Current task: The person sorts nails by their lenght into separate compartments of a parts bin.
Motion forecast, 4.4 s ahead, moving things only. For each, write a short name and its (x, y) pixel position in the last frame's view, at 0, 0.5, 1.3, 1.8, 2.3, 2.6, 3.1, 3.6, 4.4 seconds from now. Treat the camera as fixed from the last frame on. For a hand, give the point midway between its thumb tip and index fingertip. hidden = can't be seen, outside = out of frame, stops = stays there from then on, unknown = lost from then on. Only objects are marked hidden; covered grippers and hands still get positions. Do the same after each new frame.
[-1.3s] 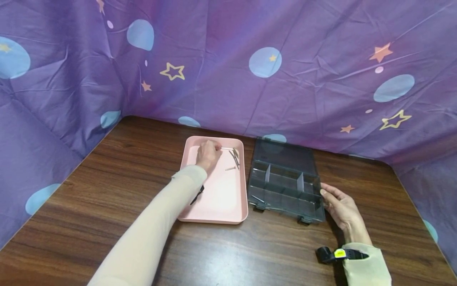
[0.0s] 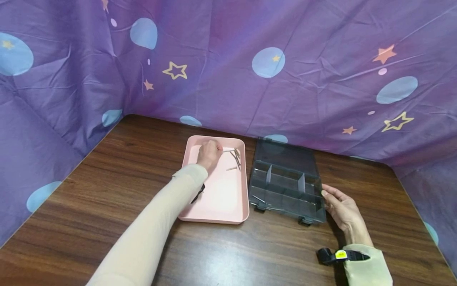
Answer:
long silver nail: (227, 151) (228, 151) (227, 148) (236, 145) (258, 157) (273, 169) (280, 184) (282, 193) hidden
left hand: (228, 151) (228, 150) (227, 150) (236, 147) (255, 158) (268, 168) (275, 180) (278, 188) (279, 194)

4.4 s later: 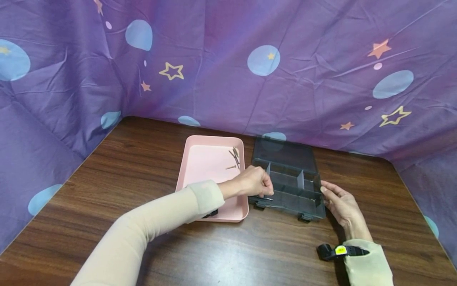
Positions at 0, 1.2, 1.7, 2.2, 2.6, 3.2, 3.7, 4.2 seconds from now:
left hand: (277, 192) (240, 157) (239, 157) (239, 158) (240, 158) (241, 158) (241, 161) (241, 163)

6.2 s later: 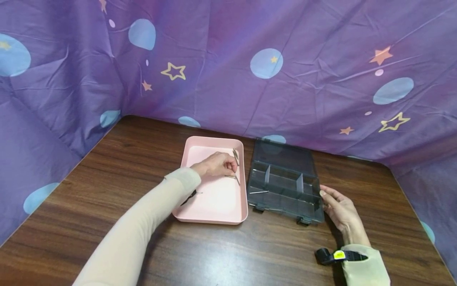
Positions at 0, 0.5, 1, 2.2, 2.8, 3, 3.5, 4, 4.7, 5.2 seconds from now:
long silver nail: (236, 178) (235, 180) (234, 182) (234, 182) (234, 174) (234, 173) (239, 170) (258, 175) (271, 186) (273, 190)
left hand: (240, 173) (238, 174) (237, 176) (236, 176) (233, 172) (234, 171) (238, 169) (255, 174) (266, 183) (269, 188)

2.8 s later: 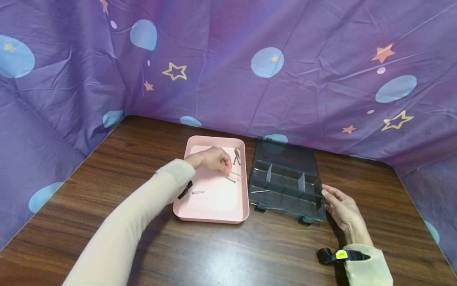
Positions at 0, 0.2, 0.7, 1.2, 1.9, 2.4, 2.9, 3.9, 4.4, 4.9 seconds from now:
long silver nail: (235, 173) (236, 172) (240, 169) (259, 175) (272, 186) (275, 190) (277, 193) hidden hidden hidden
left hand: (235, 171) (235, 170) (239, 168) (256, 173) (268, 183) (270, 187) (273, 191) (256, 165) (242, 155) (239, 155)

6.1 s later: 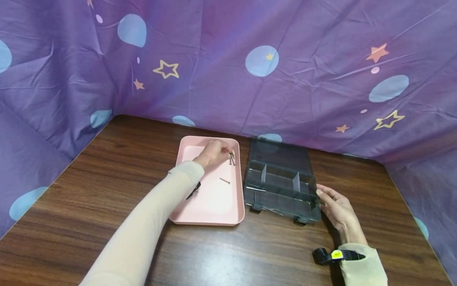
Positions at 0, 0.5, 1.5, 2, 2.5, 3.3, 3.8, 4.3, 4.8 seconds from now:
left hand: (236, 154) (236, 154) (236, 154) (235, 154) (235, 154) (235, 155) (232, 156) (229, 159) (228, 160)

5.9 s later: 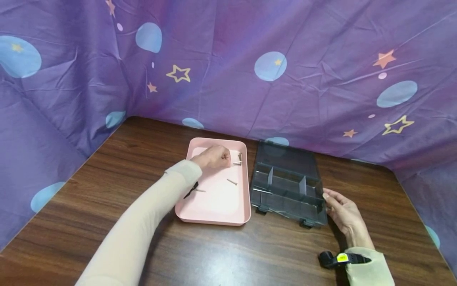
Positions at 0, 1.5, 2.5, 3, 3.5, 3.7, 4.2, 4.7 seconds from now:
long silver nail: (236, 163) (273, 182) (280, 199) hidden hidden hidden hidden hidden
left hand: (235, 164) (270, 182) (276, 197) (276, 196) (269, 187) (263, 185) (248, 182) (229, 182)

